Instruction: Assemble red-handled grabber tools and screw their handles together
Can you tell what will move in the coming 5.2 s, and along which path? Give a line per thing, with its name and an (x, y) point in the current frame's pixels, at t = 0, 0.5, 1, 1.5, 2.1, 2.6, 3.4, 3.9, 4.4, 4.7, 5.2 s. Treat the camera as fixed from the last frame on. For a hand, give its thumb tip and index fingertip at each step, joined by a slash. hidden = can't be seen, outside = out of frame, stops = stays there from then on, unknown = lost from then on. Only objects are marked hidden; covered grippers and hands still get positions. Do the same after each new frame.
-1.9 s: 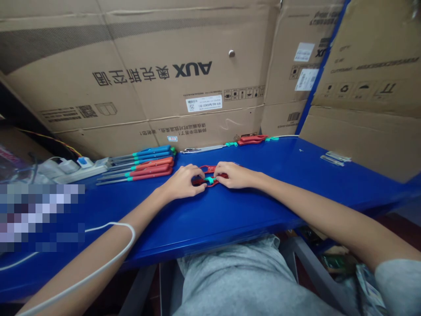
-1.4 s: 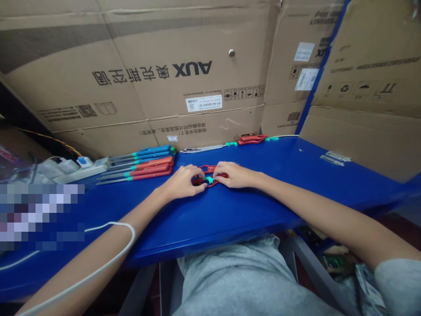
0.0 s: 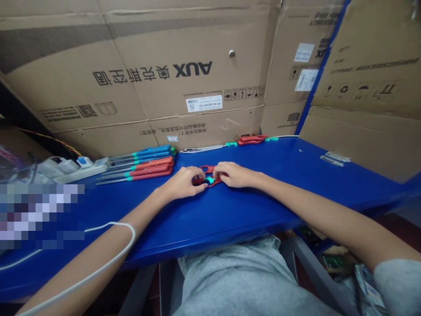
metal tube with white wires: hidden hidden hidden hidden (205, 163) (204, 166) (204, 170) (203, 144) (197, 145) (190, 152) (178, 157)
left hand: (206, 185)/(205, 182) (207, 184)/(210, 180) (210, 185)/(213, 181) (210, 186)/(214, 178) (200, 171)/(199, 161) (197, 171)/(198, 171) (203, 174)/(203, 172) (190, 153)/(190, 158) (193, 153)/(196, 157) (197, 155)/(198, 158) (198, 155)/(195, 160)
right hand: (221, 175)/(214, 180) (222, 176)/(212, 181) (217, 152)/(211, 152) (209, 152)/(205, 149) (225, 158)/(218, 159) (224, 163)/(216, 164) (221, 166)/(216, 167) (227, 151)/(223, 141) (215, 170)/(212, 165) (214, 172)/(211, 171) (214, 177)/(210, 167)

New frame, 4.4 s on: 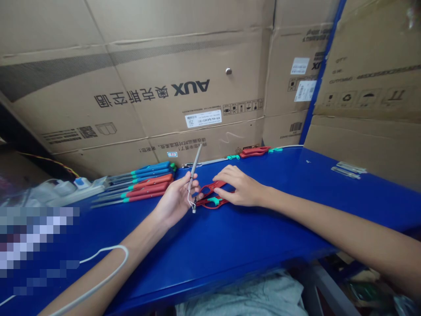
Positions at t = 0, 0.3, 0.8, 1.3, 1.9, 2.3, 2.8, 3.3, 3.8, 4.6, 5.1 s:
metal tube with white wires: (196, 162) (189, 171) (176, 178) (170, 176) (197, 184) (193, 195) (191, 202) stops
left hand: (192, 172)/(196, 176) (196, 173)/(197, 177) (197, 175)/(194, 180) (193, 173)/(191, 171) (194, 194)/(190, 187) (180, 205)/(182, 204) (197, 207)/(196, 203) (202, 203)/(199, 203) (197, 200)/(196, 204) (195, 199)/(196, 202) (199, 200)/(199, 204)
right hand: (216, 190)/(213, 184) (216, 192)/(212, 191) (216, 197)/(211, 186) (218, 190)/(216, 187) (230, 174)/(228, 176) (222, 184)/(227, 190) (218, 197)/(233, 199) (226, 192)/(224, 194) (228, 193)/(225, 196) (230, 197)/(227, 200) (231, 193)/(228, 195)

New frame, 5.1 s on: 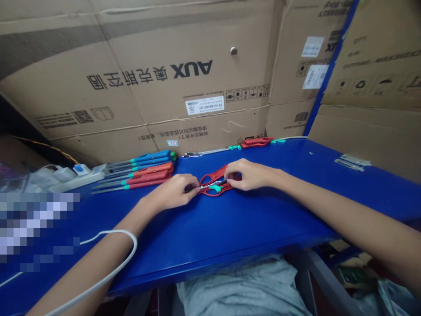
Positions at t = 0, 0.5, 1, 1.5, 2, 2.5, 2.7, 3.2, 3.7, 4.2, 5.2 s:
metal tube with white wires: (193, 189) (194, 189) (194, 189) (193, 190) (188, 193) (169, 199) stops
left hand: (199, 189)/(199, 193) (199, 188)/(200, 193) (199, 189)/(200, 193) (196, 190)/(198, 193) (213, 192)/(211, 189) (220, 191)/(217, 188) (219, 190)/(216, 188) (215, 187)/(213, 188) stops
right hand: (232, 182)/(228, 184) (229, 179)/(227, 183) (229, 181)/(226, 184) (228, 181)/(224, 184) (224, 179)/(219, 180) (225, 179)/(220, 180) (225, 179)/(220, 181) (225, 177)/(220, 180) (225, 176)/(221, 178) (225, 176)/(221, 179) (226, 184)/(220, 185)

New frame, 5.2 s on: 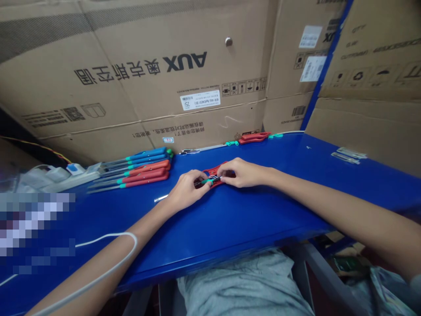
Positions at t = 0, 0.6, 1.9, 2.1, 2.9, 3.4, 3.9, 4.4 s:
metal tube with white wires: (166, 197) (164, 198) (158, 198) (156, 198) (160, 197) stops

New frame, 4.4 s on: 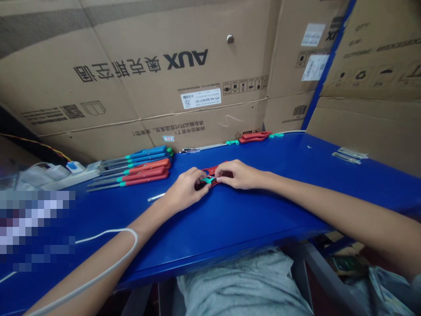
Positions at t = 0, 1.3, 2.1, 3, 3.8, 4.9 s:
metal tube with white wires: (160, 196) (161, 195) (163, 191) (163, 192) (163, 192) (189, 184)
left hand: (210, 185)/(207, 183) (209, 183)/(209, 182) (209, 182)/(209, 182) (208, 182)/(208, 178) (209, 182)/(208, 179) (196, 183)/(201, 180)

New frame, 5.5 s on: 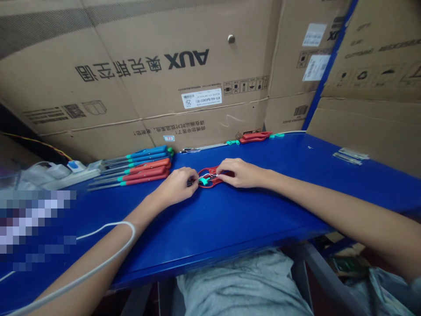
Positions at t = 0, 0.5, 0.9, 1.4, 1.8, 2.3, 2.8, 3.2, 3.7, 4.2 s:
left hand: (196, 182)/(200, 183) (198, 177)/(199, 180) (200, 176)/(198, 177) (201, 178)/(203, 177) (200, 182)/(202, 181) (201, 182)/(203, 181) (204, 181)/(204, 183) (206, 181)/(204, 182) (212, 182)/(208, 183) (211, 181)/(207, 182)

